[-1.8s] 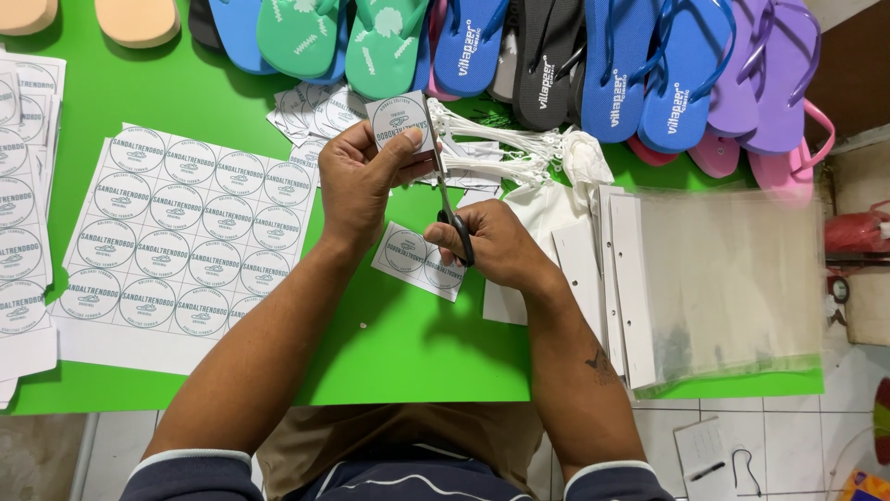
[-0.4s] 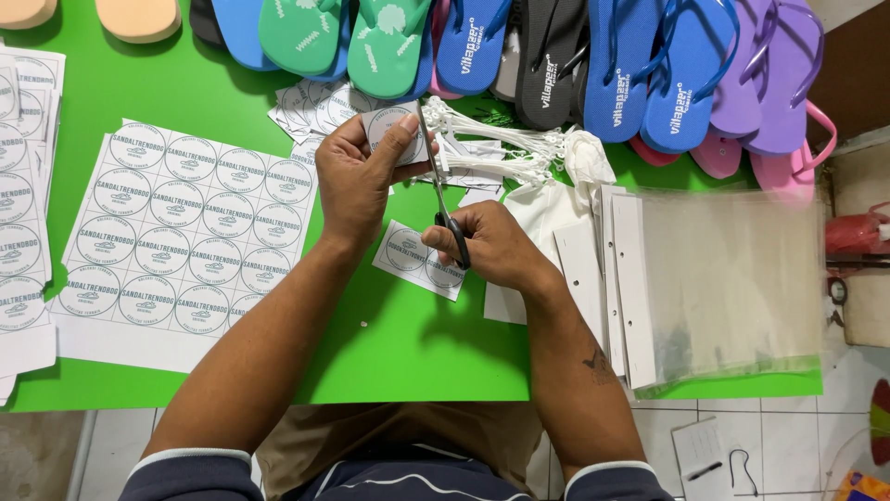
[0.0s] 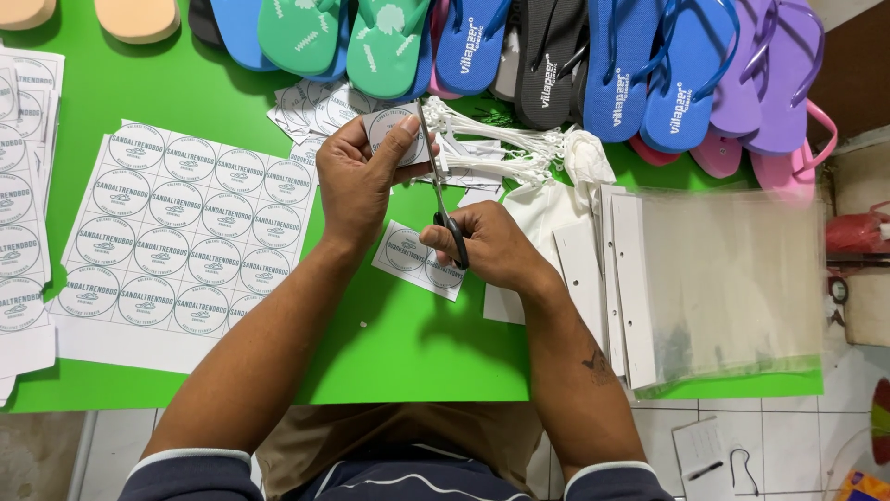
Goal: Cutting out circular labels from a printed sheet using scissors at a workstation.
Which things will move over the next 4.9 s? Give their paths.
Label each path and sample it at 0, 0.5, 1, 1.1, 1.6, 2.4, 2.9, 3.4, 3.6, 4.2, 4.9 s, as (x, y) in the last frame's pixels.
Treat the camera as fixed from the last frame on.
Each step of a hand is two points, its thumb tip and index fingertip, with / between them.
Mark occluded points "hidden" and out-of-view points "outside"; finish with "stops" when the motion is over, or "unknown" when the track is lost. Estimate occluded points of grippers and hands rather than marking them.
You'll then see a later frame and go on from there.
black-handled scissors: (437, 185) (524, 152) (552, 142) (570, 141) (559, 132) (558, 134) (571, 158) (476, 161) (450, 183) stops
small square paper label with round logo: (396, 136) (410, 141) (460, 157) (471, 162) (470, 157) (457, 156) (453, 148) (412, 119) stops
left hand: (419, 117)/(411, 128) (420, 124)/(420, 132) (454, 156)/(463, 157) (465, 173)/(463, 183) (456, 153)/(460, 173) (457, 170)/(450, 177) (458, 162)/(447, 170) (429, 133)/(423, 140) (425, 133)/(422, 140) (432, 131)/(424, 143) (433, 130)/(425, 148)
right hand: (416, 227)/(437, 262) (482, 166)/(458, 190) (485, 166)/(521, 159) (497, 159)/(532, 154) (497, 158)/(531, 155) (505, 146)/(511, 152) (474, 171)/(508, 156) (457, 190)/(435, 210) (428, 209)/(424, 237) (423, 216)/(431, 254) (425, 213)/(430, 255)

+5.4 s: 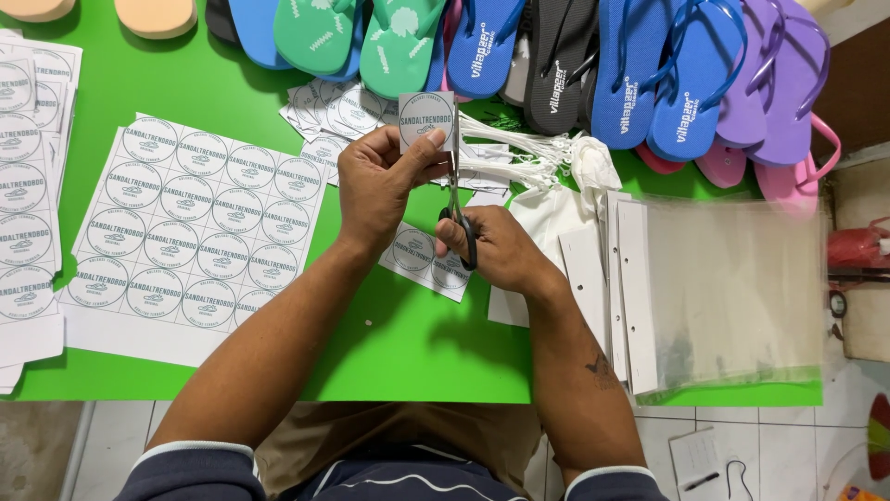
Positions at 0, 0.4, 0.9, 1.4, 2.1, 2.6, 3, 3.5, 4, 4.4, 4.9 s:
black-handled scissors: (453, 184) (454, 184) (453, 183) (453, 181) (451, 180) (470, 169) stops
small square paper label with round logo: (426, 122) (425, 122) (422, 120) (421, 119) (419, 118) (420, 118) (441, 133) (445, 141) (450, 145) (449, 145) (444, 141)
left hand: (444, 132)/(435, 146) (442, 132)/(433, 145) (440, 131)/(432, 142) (439, 130)/(431, 140) (438, 129)/(430, 140) (437, 131)/(429, 142) (454, 145)/(446, 155) (458, 156)/(449, 164) stops
right hand: (434, 213)/(441, 258) (431, 213)/(439, 260) (428, 211)/(443, 260) (427, 215)/(442, 260) (426, 216)/(439, 258) (452, 196)/(436, 238) (447, 202)/(444, 229) (444, 203)/(447, 234) stops

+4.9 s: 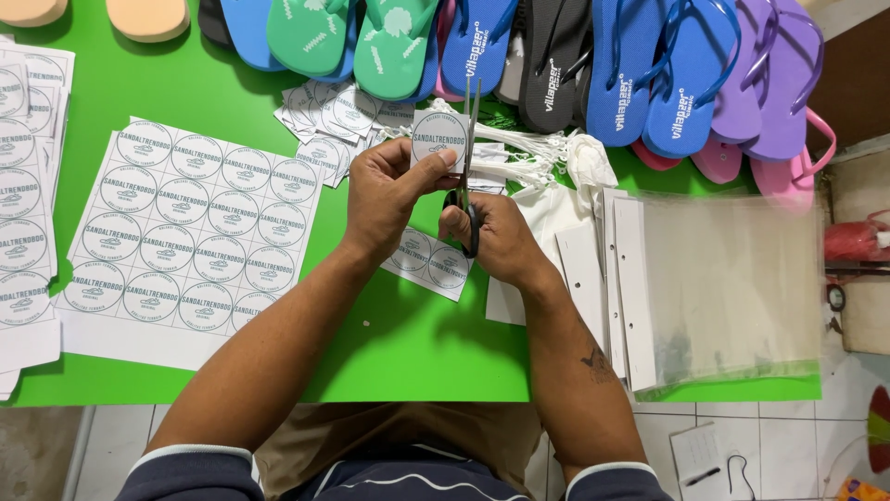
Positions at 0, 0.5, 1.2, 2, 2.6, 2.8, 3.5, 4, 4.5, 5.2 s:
black-handled scissors: (466, 168) (507, 153) (569, 161) (452, 189) (460, 184) (460, 182) (460, 180) (459, 180) (508, 149) (580, 155)
small square paper label with round logo: (438, 141) (438, 135) (461, 187) (422, 153) (431, 164) (432, 165) (432, 164) (433, 163) (433, 160) (472, 146)
left hand: (454, 156)/(443, 166) (452, 152)/(446, 157) (474, 178)/(462, 185) (428, 141)/(421, 146) (441, 154)/(425, 164) (445, 155)/(428, 166) (442, 154)/(426, 165) (442, 153)/(425, 165) (441, 152)/(426, 164) (396, 119)/(439, 125)
right hand: (441, 206)/(447, 239) (463, 178)/(450, 193) (485, 166)/(488, 162) (434, 232)/(439, 250) (444, 228)/(448, 255) (440, 224)/(443, 251) (440, 219)/(440, 249) (439, 219)/(441, 251) (476, 176)/(455, 208) (494, 162)/(532, 157)

